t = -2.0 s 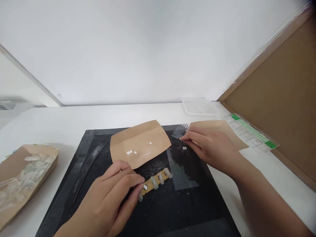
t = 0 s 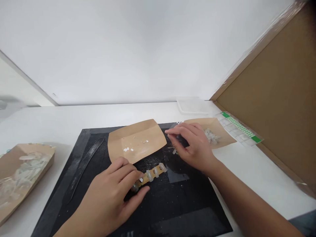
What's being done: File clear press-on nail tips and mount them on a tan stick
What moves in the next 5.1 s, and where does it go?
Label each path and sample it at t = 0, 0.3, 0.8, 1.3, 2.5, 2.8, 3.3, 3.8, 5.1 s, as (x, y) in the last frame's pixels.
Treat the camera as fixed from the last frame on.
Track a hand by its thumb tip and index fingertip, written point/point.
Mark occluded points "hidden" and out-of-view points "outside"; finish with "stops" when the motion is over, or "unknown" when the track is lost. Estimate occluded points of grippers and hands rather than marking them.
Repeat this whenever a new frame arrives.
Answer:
tan stick with mounted nail tips: (150, 176) (150, 175) (150, 175) (149, 176) (148, 175) hidden hidden hidden (130, 182)
left hand: (144, 185)/(144, 180) (142, 182)/(144, 181) (139, 178)/(144, 180) (138, 177)/(142, 179) (139, 177)/(142, 179) (140, 184)/(143, 186) (139, 183)/(145, 181) (136, 182)/(142, 184) (135, 184)/(137, 186)
right hand: (172, 136)/(168, 134) (182, 124)/(180, 128) (175, 134)/(169, 131) (164, 148)/(158, 141) (150, 197)/(145, 168) (143, 193)/(141, 182) (146, 181)/(145, 180) (147, 179)/(146, 181) (143, 186)/(146, 190)

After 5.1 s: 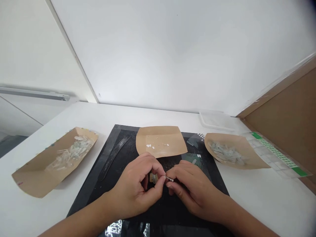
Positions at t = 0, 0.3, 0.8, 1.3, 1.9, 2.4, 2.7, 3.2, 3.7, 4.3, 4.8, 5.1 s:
left hand: (161, 179)/(163, 181) (161, 179)/(163, 182) (161, 180)/(167, 180) (159, 176)/(167, 177) (161, 178)/(168, 180) (162, 178)/(169, 178) (163, 178)/(169, 180) (161, 179)/(168, 178) (161, 179)/(166, 179) (160, 182)/(162, 186) (163, 186)/(160, 188) (164, 183)/(161, 188)
right hand: (168, 183)/(170, 188) (169, 186)/(170, 191) (170, 180)/(169, 183) (170, 181)/(169, 182) (171, 180)/(173, 184) (172, 178)/(173, 182) (173, 176)/(175, 182) (172, 179)/(171, 185) (168, 177)/(171, 187) (166, 181)/(168, 190) (166, 182)/(169, 193) (167, 182)/(171, 193)

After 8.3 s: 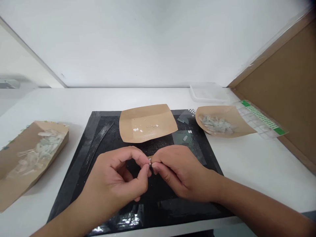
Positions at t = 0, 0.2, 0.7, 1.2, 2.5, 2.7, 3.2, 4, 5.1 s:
clear press-on nail tip: (150, 164) (149, 164) (150, 165) (151, 164) (151, 171) (150, 172) (152, 158) (153, 160) (150, 172)
left hand: (151, 169)/(149, 170) (148, 169)/(146, 169) (149, 169)/(146, 172) (151, 166)/(149, 168) (144, 167)/(147, 178) (146, 164)/(149, 175) (146, 164)/(155, 161) (146, 160)/(153, 160) (142, 168)/(140, 177)
right hand: (153, 168)/(154, 174) (153, 168)/(153, 174) (154, 166)/(155, 175) (155, 164)/(154, 174) (153, 178)/(155, 179) (153, 166)/(157, 178) (157, 158)/(155, 161) (150, 171)/(160, 165) (155, 168)/(162, 180)

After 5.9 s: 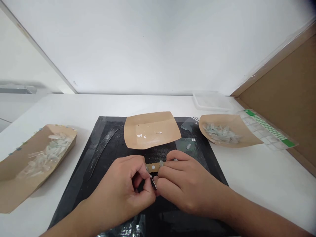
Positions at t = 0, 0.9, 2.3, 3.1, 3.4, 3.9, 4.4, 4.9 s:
clear press-on nail tip: (154, 183) (156, 177) (155, 179) (158, 172) (159, 176) (158, 176) (159, 180) (157, 177)
left hand: (145, 180)/(142, 186) (148, 179)/(152, 178) (148, 181)/(147, 185) (152, 173)/(159, 173) (150, 175)/(160, 175) (149, 174)/(157, 177) (147, 177)/(159, 179) (148, 174)/(162, 178)
right hand: (161, 177)/(168, 193) (157, 177)/(169, 187) (152, 191)/(162, 187) (160, 170)/(161, 180) (159, 169)/(161, 183) (158, 173)/(161, 184) (158, 177)/(162, 186) (158, 176)/(161, 184)

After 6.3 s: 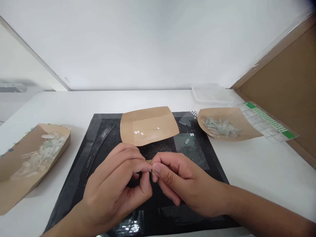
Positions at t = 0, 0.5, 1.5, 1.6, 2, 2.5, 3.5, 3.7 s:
clear press-on nail tip: (151, 170) (151, 171) (152, 169) (152, 168) (151, 168) (151, 172) (153, 176) (152, 178)
left hand: (147, 166)/(154, 171) (146, 169)/(154, 174) (146, 171)/(153, 173) (146, 170)/(152, 173) (145, 169)/(154, 173) (149, 174)/(152, 177) (148, 176)/(150, 180) (150, 177)/(152, 180)
right hand: (149, 169)/(157, 182) (150, 167)/(156, 184) (154, 162)/(158, 180) (154, 160)/(159, 180) (155, 158)/(158, 179) (155, 163)/(159, 184) (155, 168)/(159, 187) (154, 171)/(158, 189)

